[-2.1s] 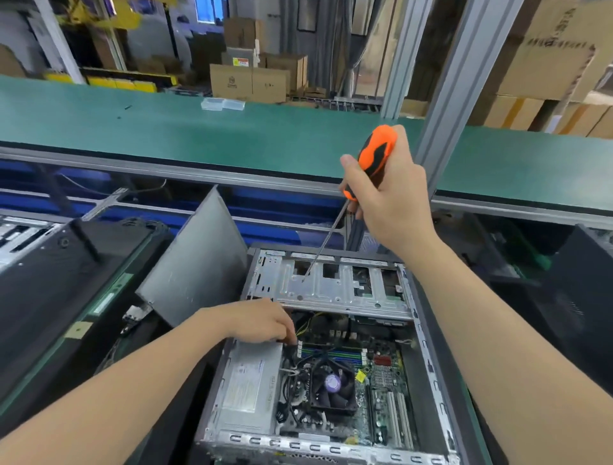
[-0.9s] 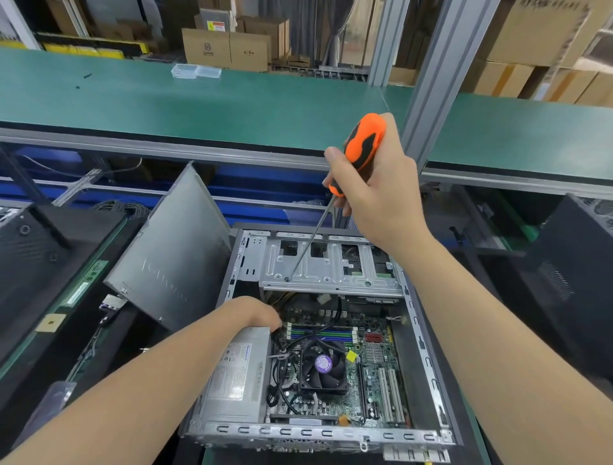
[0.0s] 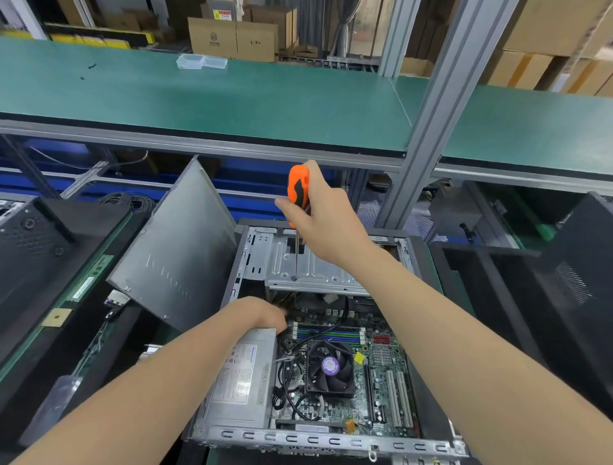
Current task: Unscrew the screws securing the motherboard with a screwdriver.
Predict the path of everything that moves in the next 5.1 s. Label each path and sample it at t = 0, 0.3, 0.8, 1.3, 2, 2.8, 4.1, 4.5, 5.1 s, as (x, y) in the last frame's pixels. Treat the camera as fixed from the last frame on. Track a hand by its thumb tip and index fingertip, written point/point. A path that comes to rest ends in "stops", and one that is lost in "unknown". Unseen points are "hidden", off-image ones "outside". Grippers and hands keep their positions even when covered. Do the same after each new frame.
left hand: (270, 322)/(281, 308) (269, 325)/(283, 307) (267, 325)/(282, 309) (266, 326)/(284, 310) (266, 325)/(281, 309) (290, 279)/(280, 293) (313, 224)/(314, 234) (298, 230)/(303, 231) (312, 228)/(292, 231)
right hand: (278, 199)/(297, 188) (281, 207)/(299, 197) (278, 214)/(295, 198) (281, 208)/(299, 199) (277, 209)/(298, 196) (288, 225)/(293, 218) (277, 222)/(283, 215) (278, 190)/(281, 190) (281, 222)/(279, 217)

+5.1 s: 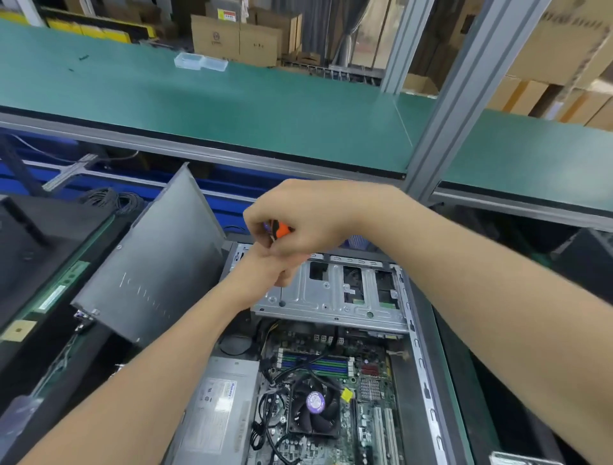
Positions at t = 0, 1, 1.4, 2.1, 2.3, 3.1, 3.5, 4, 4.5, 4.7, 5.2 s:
orange and black screwdriver: (280, 235) (280, 234) (286, 247) (289, 244) (286, 241) (288, 253) (287, 242) (291, 242) (287, 244) (292, 239) (308, 219)
left hand: (305, 255)/(283, 259) (310, 249)/(288, 260) (306, 256)/(293, 273) (294, 261)/(303, 252) (298, 265)/(304, 255) (299, 265)/(304, 261) (287, 274)/(279, 257) (264, 346)/(275, 348) (258, 336)/(268, 326) (259, 337)/(268, 330) (265, 337)/(277, 319)
right hand: (272, 250)/(270, 245) (290, 252)/(281, 242) (241, 207)/(302, 222) (306, 233)/(290, 262) (277, 256)/(272, 245) (297, 248)/(279, 255) (269, 241)/(284, 228) (269, 254)/(282, 262) (282, 257)/(276, 252) (286, 253)/(282, 249) (302, 229)/(299, 228)

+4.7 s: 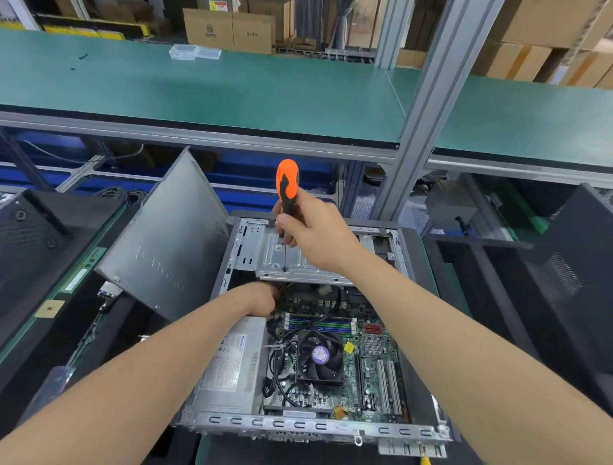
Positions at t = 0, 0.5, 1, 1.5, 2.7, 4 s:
orange and black screwdriver: (287, 202) (301, 183) (306, 180) (288, 194) (289, 208) (289, 207)
left hand: (266, 303)/(275, 298) (272, 303)/(282, 287) (281, 301)/(273, 298) (272, 307)/(272, 297) (270, 305)/(280, 296) (270, 306)/(278, 297)
right hand: (283, 215)/(279, 212) (296, 192)/(293, 192) (299, 187)/(296, 188) (282, 205)/(283, 203) (281, 222)/(284, 216) (281, 222)/(282, 217)

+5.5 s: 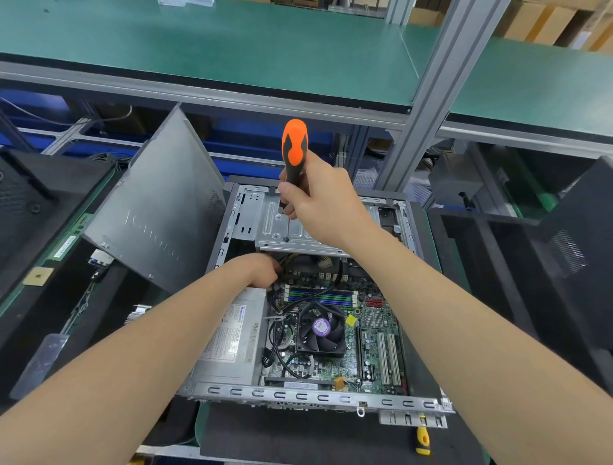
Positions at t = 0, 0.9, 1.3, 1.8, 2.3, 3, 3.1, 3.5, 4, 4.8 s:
orange and black screwdriver: (293, 171) (296, 170) (295, 168) (294, 167) (278, 158) (294, 169) (293, 168) (294, 165) (293, 168) (285, 173)
right hand: (284, 183)/(288, 178) (285, 183)/(291, 178) (284, 180)/(290, 176) (283, 180)/(288, 176) (269, 171)/(278, 164) (284, 181)/(291, 176) (283, 181)/(291, 177) (285, 180)/(291, 175) (284, 183)/(288, 177) (270, 178)/(283, 184)

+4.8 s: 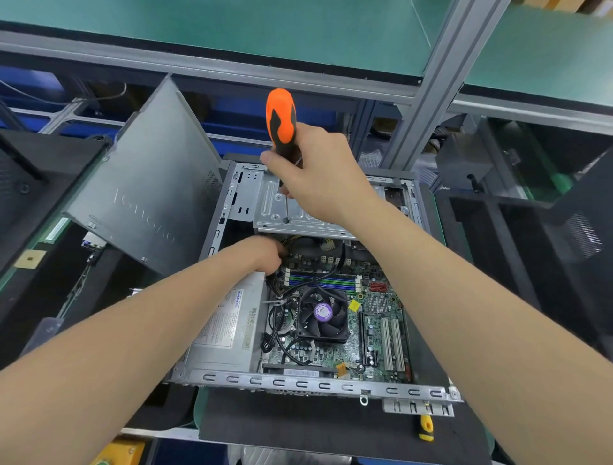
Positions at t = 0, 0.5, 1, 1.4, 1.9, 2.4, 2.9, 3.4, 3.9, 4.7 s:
orange and black screwdriver: (284, 146) (287, 146) (289, 145) (289, 129) (309, 109) (324, 90) (379, 64) (426, 95) (322, 179) (307, 175)
left hand: (272, 257)/(282, 247) (273, 258)/(282, 246) (263, 262)/(267, 255) (270, 262)/(270, 254) (279, 255)/(270, 248) (279, 248)/(271, 252) (275, 213)/(278, 233) (276, 238)/(286, 230) (297, 236)/(302, 236) (292, 235)/(293, 237)
right hand: (267, 151)/(282, 159) (270, 150)/(286, 158) (273, 149)/(288, 159) (273, 130)/(293, 142) (294, 106)/(309, 127) (308, 87)/(325, 108) (355, 47)/(367, 87) (389, 76)/(400, 124) (303, 182)/(315, 197) (288, 177)/(304, 192)

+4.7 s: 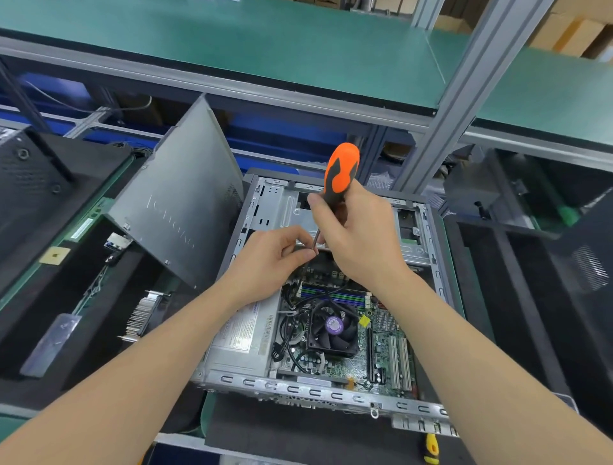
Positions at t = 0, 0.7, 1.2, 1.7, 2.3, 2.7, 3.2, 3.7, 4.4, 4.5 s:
orange and black screwdriver: (332, 194) (324, 193) (320, 190) (321, 191) (318, 203) (327, 197) (316, 192) (313, 211) (323, 197) (325, 197)
left hand: (311, 248)/(312, 250) (307, 250)/(306, 253) (306, 247)/(307, 248) (305, 248)/(307, 249) (308, 244)/(313, 250) (308, 211)/(320, 198) (326, 210)/(332, 214) (335, 216)/(335, 227) (330, 212)/(336, 220) (333, 213)/(337, 221)
right hand: (315, 194)/(329, 209) (306, 203)/(313, 208) (301, 196)/(311, 205) (303, 198)/(310, 205) (293, 137)/(338, 158) (309, 157)/(344, 164) (324, 191)/(313, 190) (277, 158)/(328, 165) (342, 186)/(326, 203) (335, 204)/(311, 200)

